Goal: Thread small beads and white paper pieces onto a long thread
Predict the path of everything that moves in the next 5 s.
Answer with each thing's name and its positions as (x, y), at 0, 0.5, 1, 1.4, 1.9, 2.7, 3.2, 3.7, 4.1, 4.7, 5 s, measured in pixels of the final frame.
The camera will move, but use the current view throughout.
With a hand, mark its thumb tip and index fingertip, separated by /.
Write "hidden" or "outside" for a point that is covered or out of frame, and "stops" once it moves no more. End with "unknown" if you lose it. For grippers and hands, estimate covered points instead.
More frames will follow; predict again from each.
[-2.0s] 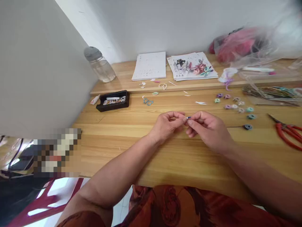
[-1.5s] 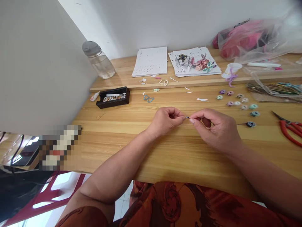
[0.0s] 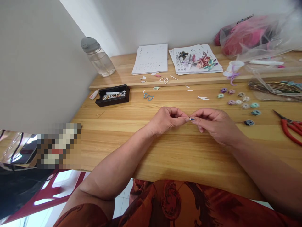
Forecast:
left hand: (192, 119)/(186, 121) (189, 120)/(185, 122) (190, 116)/(184, 118) (189, 121)/(185, 122) (190, 117)/(184, 119) (192, 120)/(186, 121) (188, 119)/(184, 120) (193, 119)/(186, 121) (188, 115)/(182, 117) (191, 115)/(184, 118) (189, 119)/(184, 121)

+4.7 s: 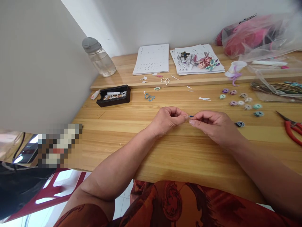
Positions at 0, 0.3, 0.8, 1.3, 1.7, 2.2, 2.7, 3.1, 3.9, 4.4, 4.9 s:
small blue thread-wrapped piece: (191, 117) (189, 120) (190, 116) (193, 124) (189, 116) (193, 122) (189, 121) (192, 119) (191, 117) (194, 123) (189, 120)
left hand: (192, 116)/(185, 119) (190, 120)/(185, 122) (193, 116)/(186, 119) (193, 124)/(188, 125) (189, 116)/(184, 119) (193, 122)/(188, 123) (189, 122)/(186, 122) (193, 119)/(187, 120) (192, 117)/(186, 119) (193, 123)/(188, 124) (190, 119)/(185, 121)
right hand: (189, 121)/(190, 123) (193, 120)/(192, 121) (189, 122)/(191, 124) (193, 118)/(194, 120) (191, 122)/(190, 124) (192, 118)/(193, 120) (193, 122)/(193, 123) (192, 119)/(192, 120) (190, 122)/(191, 124) (193, 117)/(193, 119) (193, 121)/(193, 122)

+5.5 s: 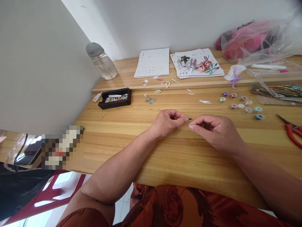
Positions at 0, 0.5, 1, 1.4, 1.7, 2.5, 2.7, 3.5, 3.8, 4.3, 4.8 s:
small blue thread-wrapped piece: (190, 119) (193, 123) (191, 126) (191, 120) (190, 124) (193, 126) (194, 123) (193, 123) (189, 121) (192, 121) (192, 126)
left hand: (191, 119)/(184, 121) (194, 123)/(187, 124) (191, 126)/(187, 127) (192, 120)/(186, 122) (190, 125)/(186, 126) (192, 126)/(188, 127) (194, 124)/(188, 125) (193, 123)/(187, 125) (189, 121)/(184, 122) (194, 121)/(187, 123) (191, 127)/(187, 128)

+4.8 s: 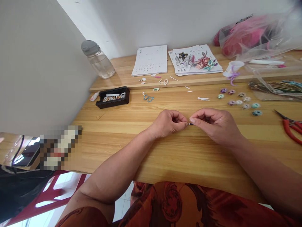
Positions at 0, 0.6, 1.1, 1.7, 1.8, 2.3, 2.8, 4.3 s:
small blue thread-wrapped piece: (191, 124) (187, 118) (191, 119) (191, 122) (192, 122) (193, 120) (187, 121) (187, 118)
left hand: (190, 124)/(186, 125) (187, 119)/(183, 120) (192, 119)/(186, 120) (191, 122)/(186, 123) (192, 122)/(186, 124) (194, 120)/(188, 123) (188, 121)/(184, 123) (185, 119)/(183, 119)

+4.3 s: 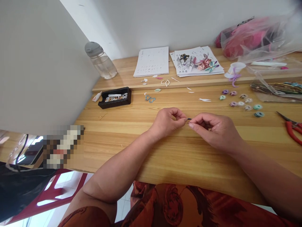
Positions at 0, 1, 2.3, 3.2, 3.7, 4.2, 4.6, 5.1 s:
small blue thread-wrapped piece: (189, 119) (192, 125) (192, 116) (182, 103) (189, 107) (175, 95) (167, 92) (175, 100)
dark blue thread bobbin: hidden hidden (197, 131) (206, 126) (205, 125) (204, 120) (207, 116) (206, 116)
left hand: (187, 119)/(184, 120) (190, 125)/(187, 126) (192, 117)/(187, 118) (181, 104)/(178, 107) (189, 108)/(185, 110) (176, 97)/(171, 101) (169, 94)/(165, 97) (177, 102)/(171, 105)
right hand: (191, 125)/(191, 127) (194, 121)/(193, 123) (190, 121)/(194, 124) (193, 125)/(192, 127) (193, 123)/(188, 120) (196, 118)/(193, 119) (200, 114)/(197, 117) (202, 114)/(198, 116)

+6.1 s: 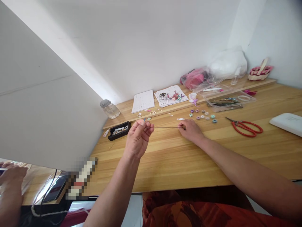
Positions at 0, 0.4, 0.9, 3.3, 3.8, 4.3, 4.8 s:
small blue thread-wrapped piece: (145, 120) (128, 111) (74, 101) (69, 115) (140, 126) (159, 132) (166, 126)
dark blue thread bobbin: (183, 127) (184, 127) (185, 125) (194, 125) stops
left hand: (145, 121)/(144, 124) (129, 113)/(128, 117) (84, 104)/(81, 108) (80, 117)/(77, 120) (138, 128)/(137, 131) (158, 132)/(159, 136) (165, 126)/(165, 129)
right hand: (181, 127)/(180, 129) (182, 127)/(181, 129) (184, 126)/(182, 127) (195, 123)/(194, 124) (185, 116)/(183, 114) (159, 136)/(157, 129) (165, 127)/(168, 129)

